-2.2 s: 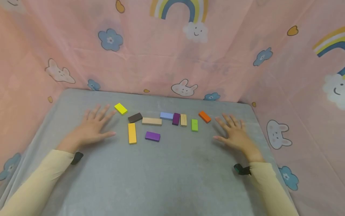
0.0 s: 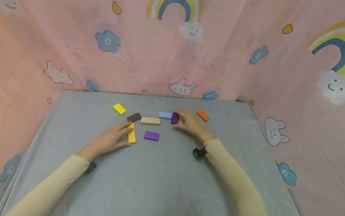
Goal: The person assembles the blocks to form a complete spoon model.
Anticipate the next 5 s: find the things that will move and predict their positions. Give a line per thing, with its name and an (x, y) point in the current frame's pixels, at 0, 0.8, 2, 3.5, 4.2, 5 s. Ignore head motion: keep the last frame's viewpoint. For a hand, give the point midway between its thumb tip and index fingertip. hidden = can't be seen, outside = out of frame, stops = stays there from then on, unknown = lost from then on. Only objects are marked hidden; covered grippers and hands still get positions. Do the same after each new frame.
long golden-yellow block: (132, 133) (131, 133) (149, 133) (175, 146) stops
dark plum block: (175, 118) (175, 117) (179, 121) (188, 130) (184, 128) (177, 129)
left hand: (137, 137) (137, 136) (153, 137) (180, 150) (177, 157) unknown
right hand: (178, 119) (178, 117) (183, 121) (192, 130) (186, 127) (180, 129)

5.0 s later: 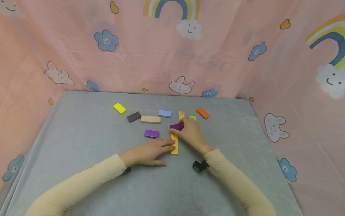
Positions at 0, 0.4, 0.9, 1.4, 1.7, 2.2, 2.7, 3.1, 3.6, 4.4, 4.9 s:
lime green block: (193, 118) (193, 118) (193, 118) (193, 118) (193, 118) (193, 118) (193, 118) (193, 118) (193, 121) (194, 122) (192, 127)
right hand: (179, 127) (180, 127) (184, 128) (185, 128) (185, 129) (184, 130) (184, 130) (192, 120) (198, 120) (200, 121) (198, 127)

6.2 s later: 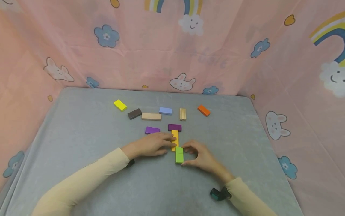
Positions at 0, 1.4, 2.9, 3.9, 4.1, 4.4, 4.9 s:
right hand: (186, 155) (182, 159) (181, 160) (189, 122) (190, 117) stops

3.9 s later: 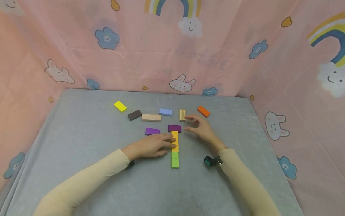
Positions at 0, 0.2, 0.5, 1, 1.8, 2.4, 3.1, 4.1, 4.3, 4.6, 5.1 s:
striped wooden block: (182, 115) (182, 115) (182, 115) (182, 115) (182, 115) (184, 118) (186, 137) (176, 172) (176, 174) stops
right hand: (189, 123) (190, 117) (190, 115) (189, 115) (189, 116) (191, 118) (193, 137) (183, 171) (182, 173) (182, 176) (182, 177)

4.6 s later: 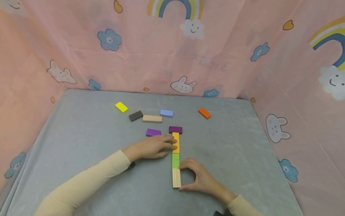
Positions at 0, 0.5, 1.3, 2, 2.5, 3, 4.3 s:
right hand: (183, 178) (183, 178) (184, 179) (184, 179) (183, 179) (183, 179) (181, 131)

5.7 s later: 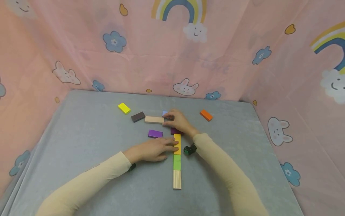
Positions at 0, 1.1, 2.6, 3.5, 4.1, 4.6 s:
long plain wooden block: (154, 120) (156, 120) (178, 124) stops
right hand: (167, 120) (169, 120) (190, 125) (190, 126) (190, 126) (194, 122)

